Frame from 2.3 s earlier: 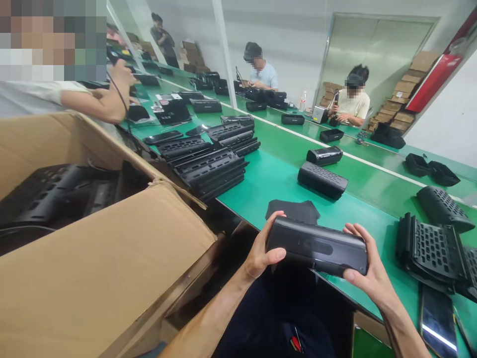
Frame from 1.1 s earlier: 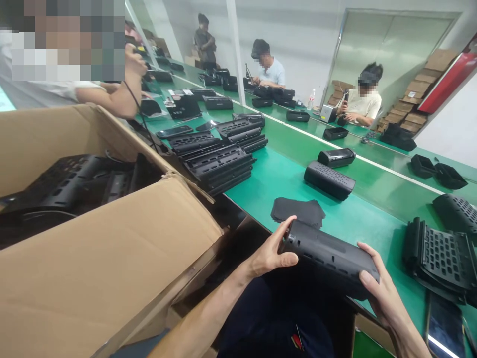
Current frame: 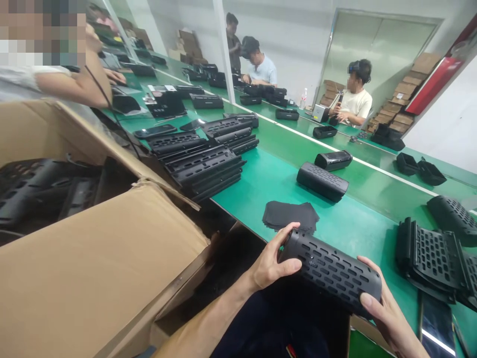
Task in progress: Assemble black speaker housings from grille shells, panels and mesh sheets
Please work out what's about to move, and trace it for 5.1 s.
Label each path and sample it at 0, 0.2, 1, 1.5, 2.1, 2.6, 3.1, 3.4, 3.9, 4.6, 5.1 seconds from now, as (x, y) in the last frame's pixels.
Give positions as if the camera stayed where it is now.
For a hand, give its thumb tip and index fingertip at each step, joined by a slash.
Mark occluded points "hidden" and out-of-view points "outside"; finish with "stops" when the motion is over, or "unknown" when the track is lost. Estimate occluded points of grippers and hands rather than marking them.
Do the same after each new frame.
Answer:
black speaker housing with grille: (331, 271) (334, 262) (322, 252) (380, 178) (381, 184) (392, 193) stops
black curved grille shell: hidden hidden hidden hidden hidden hidden (426, 257) (427, 259) (382, 255) (333, 249) (329, 255)
left hand: (298, 265)/(297, 224) (300, 253)/(299, 212) (298, 253)/(295, 207) (283, 295)/(308, 272) (277, 223)/(288, 218) (275, 212)/(274, 207) (276, 214)/(276, 210) (276, 214)/(275, 211) (277, 214)/(275, 211) (277, 213)/(276, 210) (280, 214)/(280, 210)
right hand: (364, 287)/(359, 258) (369, 282)/(364, 251) (362, 274)/(354, 246) (393, 190)/(390, 194) (376, 187)/(377, 191) (414, 237)/(416, 242) (433, 273)/(436, 286) (434, 272)/(439, 283) (403, 276)/(399, 275) (352, 257)/(346, 246) (351, 258)/(346, 245)

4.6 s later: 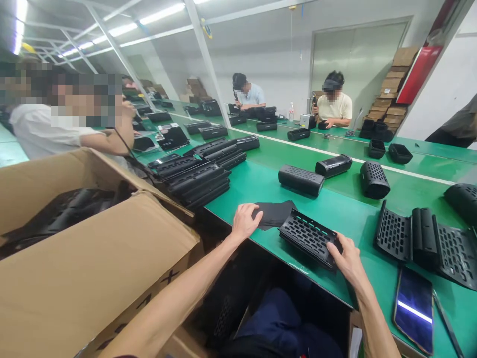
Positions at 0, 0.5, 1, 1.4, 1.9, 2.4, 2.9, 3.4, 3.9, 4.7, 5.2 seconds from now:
black curved grille shell: (309, 237) (303, 241) (306, 244) (297, 240) (297, 240) (297, 240) (301, 235) (299, 250) (298, 248) stops
black mesh sheet: hidden hidden hidden (278, 208) (269, 207) (301, 246) (301, 237) (299, 252) (298, 250) stops
left hand: (260, 212)/(260, 209) (261, 211)/(263, 208) (270, 205)/(270, 208) (281, 202)/(276, 209) (269, 201)/(275, 193) (281, 219)/(285, 212) (284, 212)/(281, 216) (278, 231)/(278, 229) (275, 232)/(279, 229) (270, 229)/(279, 226) (268, 232)/(277, 223)
right hand: (328, 243)/(327, 234) (327, 244)/(325, 233) (332, 233)/(332, 228) (327, 219)/(332, 218) (273, 197)/(282, 203) (324, 234)/(333, 240) (324, 222)/(329, 229) (319, 242)/(327, 240) (322, 238)/(327, 239) (326, 241)/(328, 239) (327, 243)/(328, 239)

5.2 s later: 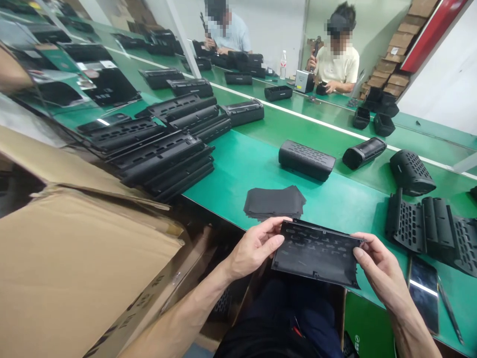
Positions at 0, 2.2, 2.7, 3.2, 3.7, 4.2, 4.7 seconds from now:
black speaker housing with logo: (364, 153) outside (275, 290) (199, 349) (236, 317) (291, 301) hidden
black curved grille shell: (317, 255) hidden (253, 265) (289, 239) (307, 237) (330, 231) hidden
right hand: (354, 246)/(349, 237) outside/(451, 131) (345, 266)/(340, 194) (304, 298)/(294, 210) (320, 288)/(323, 208) (328, 285)/(363, 229) (344, 279)/(363, 219)

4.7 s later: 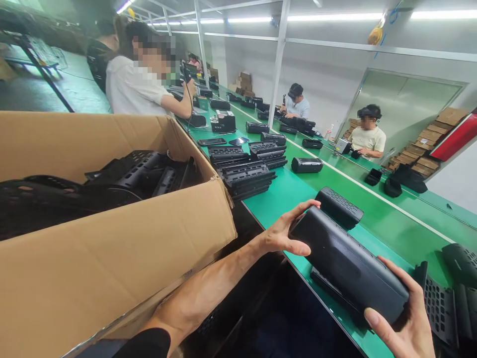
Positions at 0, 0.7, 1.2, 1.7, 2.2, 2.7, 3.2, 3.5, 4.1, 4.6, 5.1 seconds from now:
black speaker housing with logo: (349, 266) (359, 262) (350, 257) (344, 249) (356, 252) (360, 262) (357, 265) (359, 268) (348, 265) (355, 276) (361, 287)
left hand: (311, 257)/(322, 207) (320, 264)/(329, 210) (321, 250)/(324, 206) (308, 226)/(320, 212) (348, 276)/(340, 213) (326, 262)/(330, 212) (323, 257)/(329, 215) (325, 254)/(330, 216) (316, 243)/(322, 216) (319, 262)/(326, 222) (327, 269)/(330, 229)
right hand: (369, 300)/(386, 262) (374, 289)/(393, 260) (372, 290)/(390, 254) (385, 298)/(428, 245) (345, 267)/(364, 226) (384, 293)/(415, 260) (388, 295)/(405, 266) (390, 299)/(409, 266) (390, 304)/(403, 265) (389, 304)/(407, 271) (392, 312)/(401, 287)

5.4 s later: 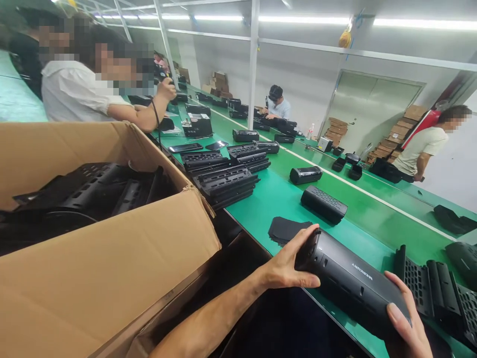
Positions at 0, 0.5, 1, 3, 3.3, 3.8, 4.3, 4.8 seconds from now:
black speaker housing with logo: (353, 281) (356, 296) (354, 292) (382, 216) stops
black curved grille shell: (343, 301) (346, 307) (347, 304) (394, 217) stops
black curved grille shell: (330, 290) (330, 290) (330, 290) (330, 290) (330, 290) (330, 290) (330, 290) (330, 277)
black mesh sheet: hidden hidden hidden (295, 229) (293, 231) (314, 238) (331, 277) (331, 274)
left hand: (320, 292)/(321, 226) (324, 308)/(324, 228) (318, 271)/(319, 229) (277, 217)/(280, 221) (271, 224)/(276, 222) (273, 225)/(276, 223) (300, 245)/(295, 255) (310, 252)/(303, 257)
right hand: (393, 297)/(385, 275) (399, 303)/(379, 285) (392, 320)/(393, 285) (384, 209)/(385, 213) (306, 235)/(313, 240) (322, 236)/(332, 239) (351, 283)/(361, 290) (353, 272)/(362, 275)

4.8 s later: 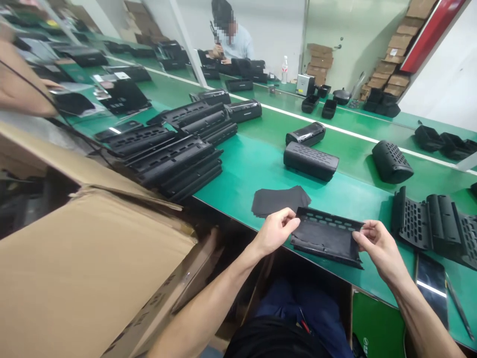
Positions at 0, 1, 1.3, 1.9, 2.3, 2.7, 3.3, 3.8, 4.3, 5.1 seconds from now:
black curved grille shell: (327, 237) (325, 241) (326, 241) (326, 241) (325, 241) (324, 241) (323, 239) (323, 238) (318, 238) (315, 233)
black mesh sheet: (326, 241) (326, 243) (326, 242) (327, 242) (326, 242) (325, 242) (324, 241) (323, 241) (318, 239) (313, 233)
left hand: (300, 220)/(293, 227) (300, 229)/(292, 231) (299, 239)/(295, 231) (297, 240)/(294, 232) (294, 238)/(293, 230) (295, 241)/(293, 232) (298, 239)/(292, 231) (296, 225)/(293, 224) (289, 226)/(287, 225) (272, 230)/(287, 217)
right hand: (351, 230)/(361, 229) (353, 233)/(357, 239) (355, 233)/(360, 239) (356, 236)/(361, 241) (356, 237)/(360, 240) (354, 237)/(359, 240) (354, 237)/(359, 242) (356, 236)/(362, 239) (355, 236)/(358, 238) (350, 231)/(355, 234)

